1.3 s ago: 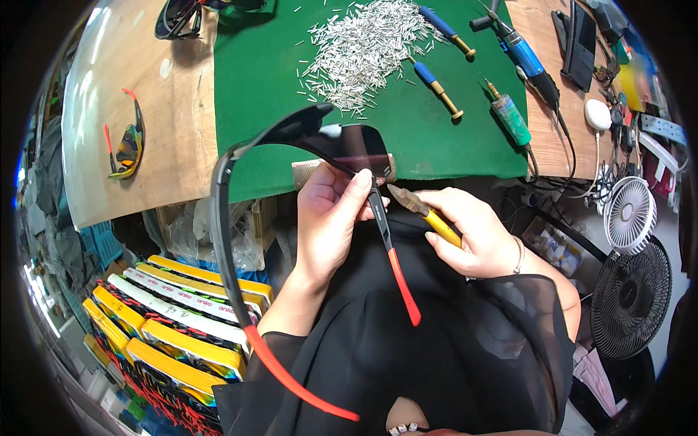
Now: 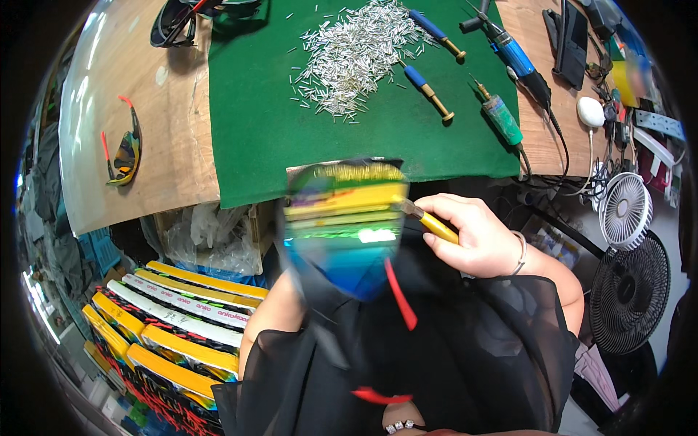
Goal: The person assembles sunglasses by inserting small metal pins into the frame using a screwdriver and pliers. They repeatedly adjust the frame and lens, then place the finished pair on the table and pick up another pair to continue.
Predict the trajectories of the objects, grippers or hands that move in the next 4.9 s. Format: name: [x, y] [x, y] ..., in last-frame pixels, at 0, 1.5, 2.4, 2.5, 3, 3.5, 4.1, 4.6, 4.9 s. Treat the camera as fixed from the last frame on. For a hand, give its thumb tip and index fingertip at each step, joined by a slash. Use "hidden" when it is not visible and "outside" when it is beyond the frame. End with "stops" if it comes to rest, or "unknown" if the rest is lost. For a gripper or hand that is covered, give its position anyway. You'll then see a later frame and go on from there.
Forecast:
mirrored sunglasses with red temple tips: [340, 223] [328, 134] [334, 232] [330, 232] [313, 216] [330, 161] [329, 225] [330, 223] [341, 225]
left hand: [363, 188]/[363, 173] [361, 191]/[366, 192] [339, 185]/[344, 176] [341, 185]/[345, 176] [353, 183]/[352, 169] [357, 186]/[361, 175] [354, 182]/[361, 178] [354, 182]/[355, 172] [357, 183]/[357, 169]
right hand: [430, 240]/[417, 211] [440, 231]/[421, 204] [426, 238]/[414, 207] [424, 238]/[412, 208] [425, 241]/[412, 213] [430, 237]/[418, 207] stops

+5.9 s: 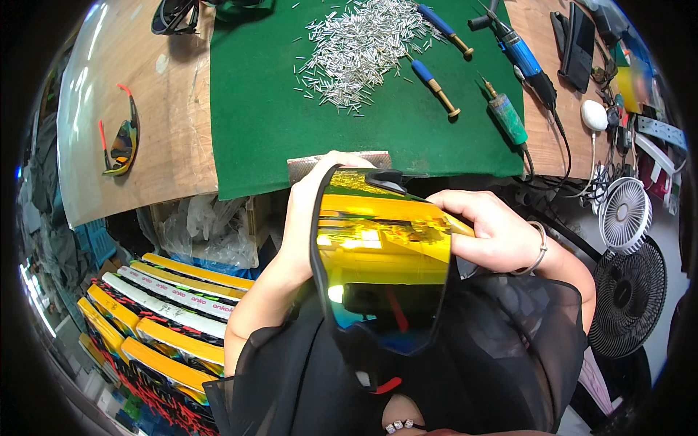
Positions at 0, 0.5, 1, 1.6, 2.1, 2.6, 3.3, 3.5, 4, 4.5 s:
mirrored sunglasses with red temple tips: [382, 253] [368, 253] [354, 244] [379, 243] [340, 149] [347, 114] [345, 116] [355, 239] [340, 122] [341, 152]
yellow-handled pliers: [459, 226] [445, 220] [442, 222] [462, 225] [433, 217] [431, 219] [431, 220] [441, 221] [431, 220] [431, 223]
left hand: [364, 193]/[368, 175] [362, 188]/[366, 170] [369, 188]/[370, 170] [371, 203]/[375, 166] [367, 179]/[374, 170] [375, 180]/[379, 179] stops

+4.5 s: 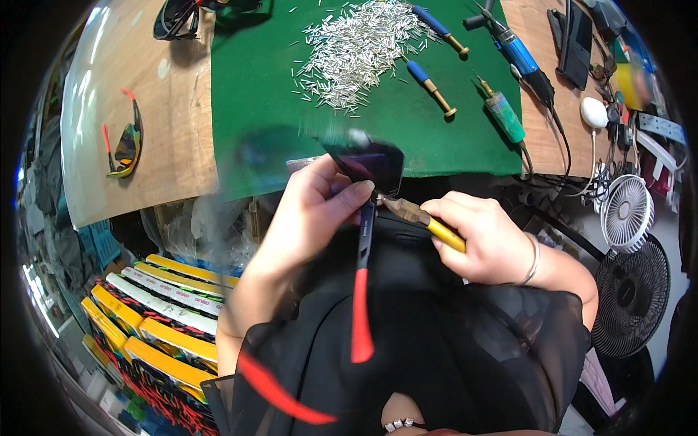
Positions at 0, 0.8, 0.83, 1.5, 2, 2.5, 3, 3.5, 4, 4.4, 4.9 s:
mirrored sunglasses with red temple tips: [338, 153] [334, 159] [339, 129] [339, 145] [356, 257] [347, 254] [328, 126] [309, 174] [330, 115] [326, 135] [334, 214]
left hand: [368, 182]/[373, 175] [368, 180]/[368, 174] [368, 179]/[369, 174] [366, 177]/[365, 170] [364, 180]/[363, 168] [360, 178]/[358, 173] [368, 177]/[370, 172] [365, 174]/[370, 170] [362, 176]/[369, 177] [363, 177]/[369, 173] [351, 181]/[356, 173]
right hand: [440, 241]/[426, 211] [438, 239]/[424, 209] [438, 236]/[426, 204] [436, 240]/[422, 209] [436, 241]/[420, 215] [437, 237]/[422, 205] [439, 230]/[426, 198] [441, 228]/[427, 196] [440, 229]/[425, 197] [443, 227]/[426, 196] [438, 237]/[422, 203]

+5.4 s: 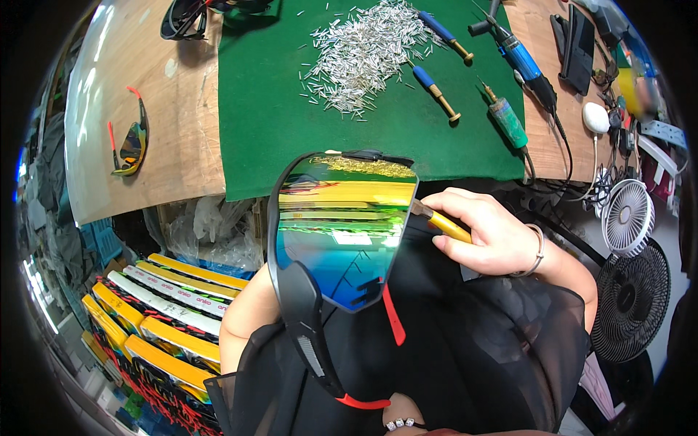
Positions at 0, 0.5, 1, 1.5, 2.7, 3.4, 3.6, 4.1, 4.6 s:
mirrored sunglasses with red temple tips: [344, 227] [370, 248] [316, 201] [378, 251] [346, 123] [344, 223] [339, 126] [328, 167] [326, 178]
yellow-handled pliers: [438, 219] [451, 225] [431, 223] [454, 228] [430, 223] [438, 228] [429, 219] stops
left hand: [356, 183]/[365, 176] [364, 180]/[366, 181] [371, 189]/[375, 182] [367, 205]/[368, 175] [375, 184]/[374, 183] [373, 190]/[373, 176] [372, 183]/[375, 176] [367, 185]/[373, 173] [361, 187]/[366, 171]
right hand: [440, 242]/[425, 209] [438, 243]/[424, 220] [444, 243]/[428, 214] [438, 244]/[423, 223] [444, 245]/[428, 213] [443, 247]/[427, 218] [444, 239]/[430, 204] [444, 245]/[426, 213] [441, 242]/[426, 209]

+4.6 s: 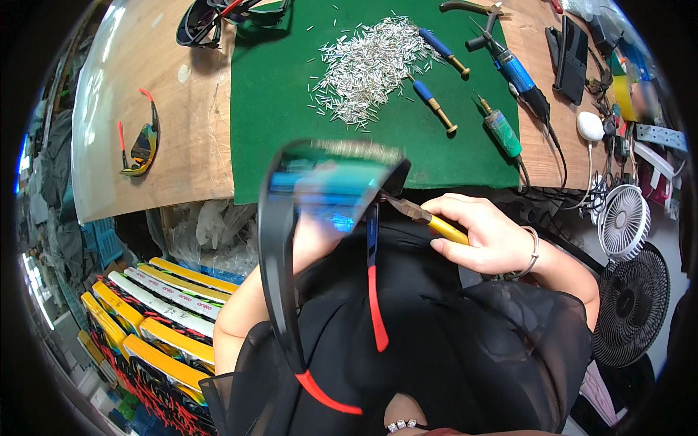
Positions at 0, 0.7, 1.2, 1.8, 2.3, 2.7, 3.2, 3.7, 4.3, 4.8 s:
mirrored sunglasses with red temple tips: [329, 185] [347, 135] [344, 150] [340, 129] [363, 232] [340, 134] [329, 205] [374, 243] [343, 133] [373, 238]
yellow-handled pliers: [431, 220] [431, 224] [430, 226] [426, 220] [440, 231] [425, 223] [428, 223] [448, 231] [423, 224] [448, 231]
left hand: [362, 194]/[367, 179] [371, 185]/[372, 183] [371, 188]/[372, 182] [369, 184]/[371, 185] [359, 202]/[366, 188] [370, 186]/[372, 189] [348, 188]/[352, 178] [366, 211]/[359, 180] [370, 192]/[371, 195] [368, 210]/[366, 183]
right hand: [439, 246]/[424, 215] [446, 245]/[431, 211] [441, 250]/[427, 218] [442, 236]/[426, 205] [436, 251]/[420, 225] [440, 240]/[425, 209] [434, 250]/[418, 219] [430, 247]/[413, 226] [437, 236]/[426, 211] [436, 247]/[423, 226]

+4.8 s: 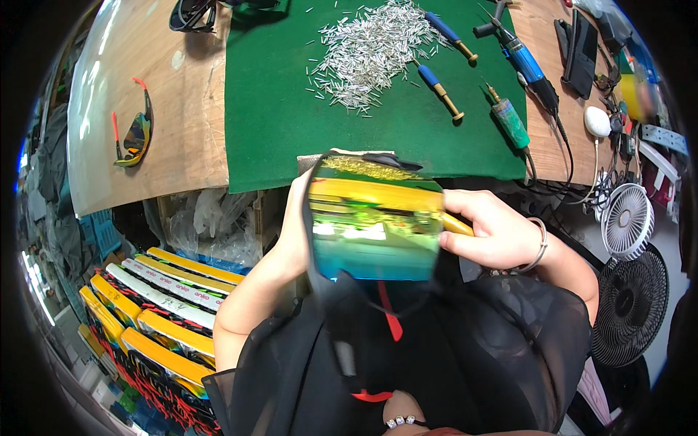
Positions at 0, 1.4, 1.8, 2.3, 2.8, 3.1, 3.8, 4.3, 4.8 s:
mirrored sunglasses with red temple tips: [374, 229] [342, 233] [354, 241] [315, 157] [325, 168] [348, 222] [342, 226] [348, 210] [333, 136]
yellow-handled pliers: [454, 223] [437, 220] [441, 221] [429, 218] [429, 212] [438, 219] [435, 214] [438, 215] [425, 217]
left hand: [370, 199]/[368, 170] [362, 180]/[372, 176] [359, 181]/[366, 167] [367, 182]/[369, 167] [365, 180]/[370, 161] [353, 180]/[357, 169] [356, 175]/[358, 160] [353, 178]/[358, 165] [364, 177]/[367, 174]
right hand: [441, 240]/[427, 217] [438, 249]/[420, 217] [437, 244]/[419, 214] [442, 242]/[423, 211] [443, 233]/[428, 200] [438, 241]/[421, 209] [441, 230]/[425, 197] [435, 238]/[419, 212] [438, 235]/[421, 209]

